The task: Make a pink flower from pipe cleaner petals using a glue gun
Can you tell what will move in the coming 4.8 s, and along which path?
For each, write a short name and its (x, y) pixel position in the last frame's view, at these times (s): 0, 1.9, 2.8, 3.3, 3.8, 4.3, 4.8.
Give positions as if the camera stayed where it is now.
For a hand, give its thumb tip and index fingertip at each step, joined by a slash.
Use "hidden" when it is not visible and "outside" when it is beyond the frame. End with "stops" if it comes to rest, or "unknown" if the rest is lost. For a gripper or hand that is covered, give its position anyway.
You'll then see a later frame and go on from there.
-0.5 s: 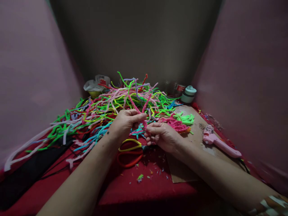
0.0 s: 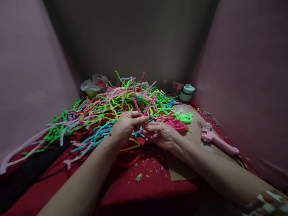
hot pink pipe cleaner petal: (144, 119) (142, 126) (149, 118) (146, 118) (143, 118) (147, 127) (147, 122)
left hand: (147, 119)/(144, 122) (148, 123)/(139, 130) (151, 120)/(144, 126) (147, 118)/(144, 123) (146, 127)/(138, 132) (145, 122)/(140, 127) (148, 120)/(142, 126)
right hand: (146, 128)/(146, 125) (151, 129)/(149, 134) (151, 124)/(150, 130) (148, 121)/(151, 127) (150, 121)/(145, 115) (147, 126)/(151, 134) (147, 124)/(150, 131)

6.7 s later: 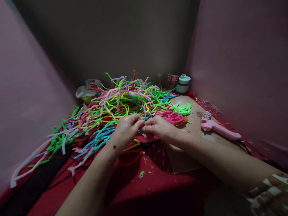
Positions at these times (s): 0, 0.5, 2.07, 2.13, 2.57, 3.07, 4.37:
hot pink pipe cleaner petal: (143, 125) (142, 126) (151, 116) (151, 116) (152, 116) (155, 113) (144, 121)
left hand: (145, 123)/(141, 128) (144, 120)/(141, 124) (150, 125)/(153, 123) (150, 123)/(152, 120) (153, 120)/(149, 124) (152, 124)/(151, 123) (140, 126)/(142, 128)
right hand: (143, 131)/(147, 137) (139, 131)/(145, 137) (149, 113)/(153, 113) (149, 113)/(152, 113) (149, 113)/(152, 116) (153, 109)/(156, 110) (147, 126)/(148, 127)

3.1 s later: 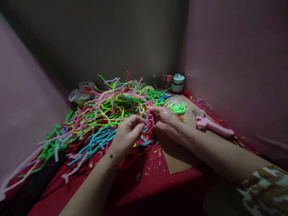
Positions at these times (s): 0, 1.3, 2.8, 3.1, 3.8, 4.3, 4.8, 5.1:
hot pink pipe cleaner petal: (150, 114) (138, 122) (140, 121) (139, 118) (141, 117) (142, 118) (143, 120) (144, 118)
left hand: (146, 125)/(146, 124) (135, 128)/(137, 130) (135, 130)/(141, 130) (141, 124)/(135, 123) (142, 123)/(138, 124) (144, 128)/(143, 115) (147, 130)/(143, 113) (145, 125)/(142, 126)
right hand: (148, 110)/(150, 111) (142, 128)/(143, 129) (141, 127)/(142, 129) (138, 125)/(141, 126) (138, 122)/(139, 122) (139, 123)/(140, 120) (141, 117)/(143, 120) (140, 116)/(144, 120)

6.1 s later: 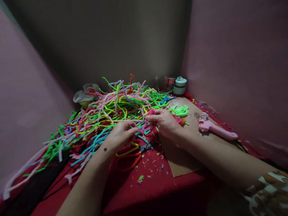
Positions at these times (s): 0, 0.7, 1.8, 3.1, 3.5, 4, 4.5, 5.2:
hot pink pipe cleaner petal: (150, 118) (141, 119) (140, 117) (140, 119) (141, 119) (143, 119) (146, 125) (144, 125)
left hand: (142, 128)/(138, 133) (140, 123)/(136, 125) (141, 124)/(138, 125) (141, 126)/(139, 125) (144, 126)/(141, 127) (142, 123)/(142, 123) (144, 129)/(141, 130) (143, 129)/(144, 134)
right hand: (145, 119)/(148, 120) (143, 130)/(142, 130) (142, 122)/(143, 123) (143, 124)/(141, 128) (143, 124)/(142, 126) (143, 122)/(145, 122) (141, 125)/(146, 127) (140, 127)/(144, 129)

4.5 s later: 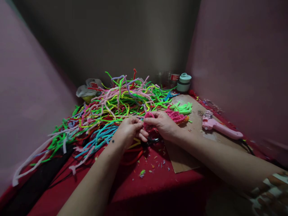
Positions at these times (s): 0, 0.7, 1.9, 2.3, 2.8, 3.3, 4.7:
hot pink pipe cleaner petal: (148, 121) (146, 121) (148, 123) (145, 119) (140, 124) (142, 120) (140, 119)
left hand: (146, 125)/(143, 126) (145, 125)/(146, 130) (152, 126)/(147, 128) (143, 118)/(140, 116) (140, 118)/(139, 124) (142, 119)/(140, 124) (144, 123)/(143, 122)
right hand: (144, 121)/(148, 123) (142, 123)/(146, 124) (147, 115)/(151, 119) (142, 122)/(145, 127) (140, 128)/(145, 134) (142, 124)/(144, 128) (142, 126)/(146, 127)

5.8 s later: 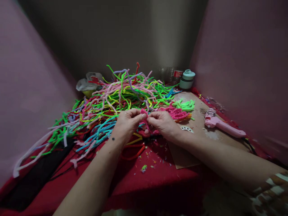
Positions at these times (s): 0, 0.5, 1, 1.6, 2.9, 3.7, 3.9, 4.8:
hot pink pipe cleaner petal: (144, 116) (147, 116) (145, 119) (144, 122) (143, 123) (145, 116) (147, 116) (149, 120)
left hand: (149, 115)/(147, 118) (148, 117)/(149, 119) (147, 115)/(146, 115) (147, 118)/(144, 122) (146, 116)/(144, 119) (147, 117)/(143, 121) (149, 120)/(142, 125) (148, 120)/(141, 125)
right hand: (146, 120)/(149, 125) (149, 121)/(151, 126) (144, 125)/(147, 127) (142, 128)/(148, 134) (141, 129)/(148, 136) (143, 121)/(149, 128) (144, 118)/(148, 125) (145, 118)/(147, 121)

